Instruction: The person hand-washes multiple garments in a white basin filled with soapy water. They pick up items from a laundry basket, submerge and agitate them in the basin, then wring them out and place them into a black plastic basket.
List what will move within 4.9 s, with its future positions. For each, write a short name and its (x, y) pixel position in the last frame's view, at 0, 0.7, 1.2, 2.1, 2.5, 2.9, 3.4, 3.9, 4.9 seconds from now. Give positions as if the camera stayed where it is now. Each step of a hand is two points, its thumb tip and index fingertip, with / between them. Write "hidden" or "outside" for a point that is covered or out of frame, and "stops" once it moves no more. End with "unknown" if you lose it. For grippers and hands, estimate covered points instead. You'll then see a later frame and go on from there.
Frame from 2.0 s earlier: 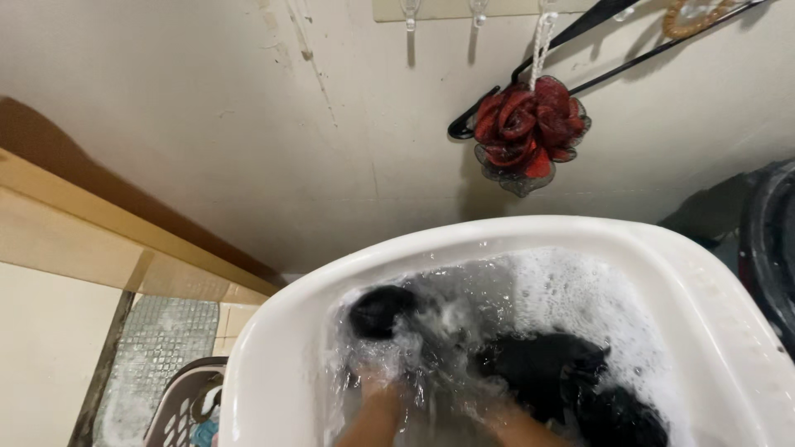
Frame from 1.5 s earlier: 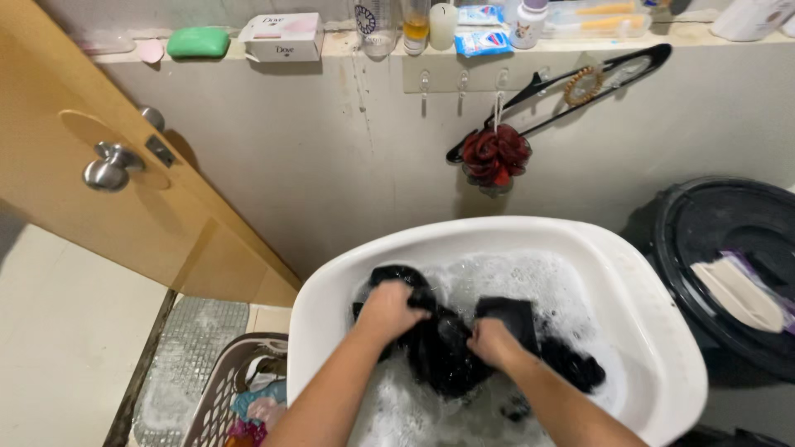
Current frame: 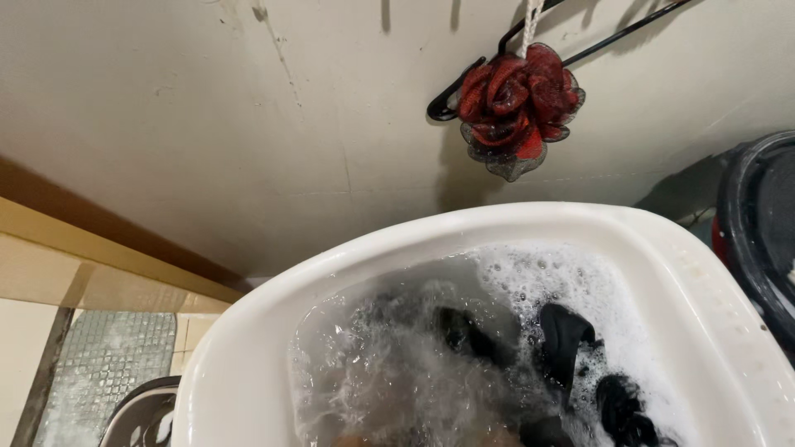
large black garment: (435, 333) (465, 387) (475, 352) (425, 373) (423, 378) (461, 312) (480, 344) (496, 326) (501, 357)
left hand: (403, 373)/(390, 367) (422, 441)/(326, 364) (420, 386)/(415, 358) (296, 421)/(288, 365) outside/(324, 409) (471, 393)/(373, 332) (440, 370)/(473, 344) outside/(382, 403) (495, 383)/(537, 374)
right hand: (442, 393)/(455, 378) (524, 400)/(511, 363) (635, 363)/(635, 335) (517, 365)/(522, 340) (464, 406)/(466, 402) outside (594, 347)/(521, 338) (630, 362)/(580, 330) (636, 400)/(563, 365)

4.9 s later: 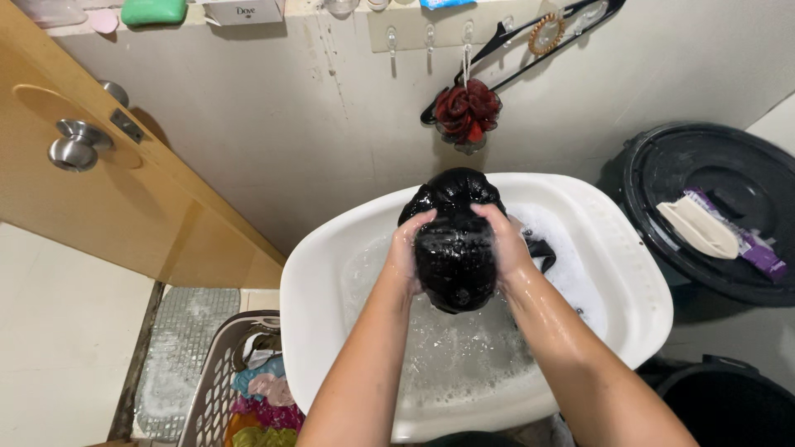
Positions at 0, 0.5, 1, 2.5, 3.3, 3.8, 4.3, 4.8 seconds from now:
large black garment: (455, 242) (450, 239) (429, 218) outside stops
small black garment: (532, 321) (532, 321) (532, 321) (532, 321) (535, 340) (438, 293) (431, 292) (396, 304)
left hand: (430, 210)/(456, 221) (435, 184)/(431, 176) (388, 193)/(397, 194) (375, 325)/(389, 334) (346, 305)/(356, 310) (398, 284)/(405, 295) (394, 294)/(391, 298) (394, 346)/(370, 324)
right hand: (477, 204)/(461, 208) (450, 210)/(449, 209) (472, 214)/(503, 188) (594, 434)/(660, 439) (502, 359)/(514, 338) (449, 278)/(432, 268) (460, 269)/(466, 262) (415, 311)/(416, 314)

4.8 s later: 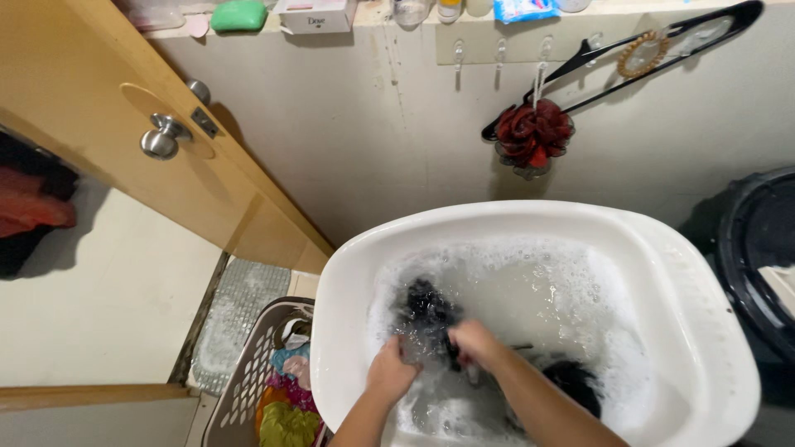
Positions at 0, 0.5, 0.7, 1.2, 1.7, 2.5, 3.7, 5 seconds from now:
small black garment: (430, 320) (470, 283) (483, 310) (453, 301) (478, 313) (484, 374) hidden hidden
black garment with strap: (570, 387) (570, 387) (570, 387) (570, 387) (570, 387) (570, 387) (429, 357) (525, 322)
left hand: (421, 366)/(400, 337) (450, 288)/(456, 279) (468, 303)/(475, 291) (439, 270)/(435, 266) (457, 267)/(489, 280) (499, 317)/(502, 347) (386, 351)/(390, 354) (501, 291)/(511, 299)
right hand: (449, 331)/(449, 333) (548, 260)/(546, 264) (498, 269)/(483, 279) (480, 272)/(460, 281) (479, 286)/(489, 290) (474, 367)/(487, 366) (451, 400)/(448, 378) (539, 317)/(548, 303)

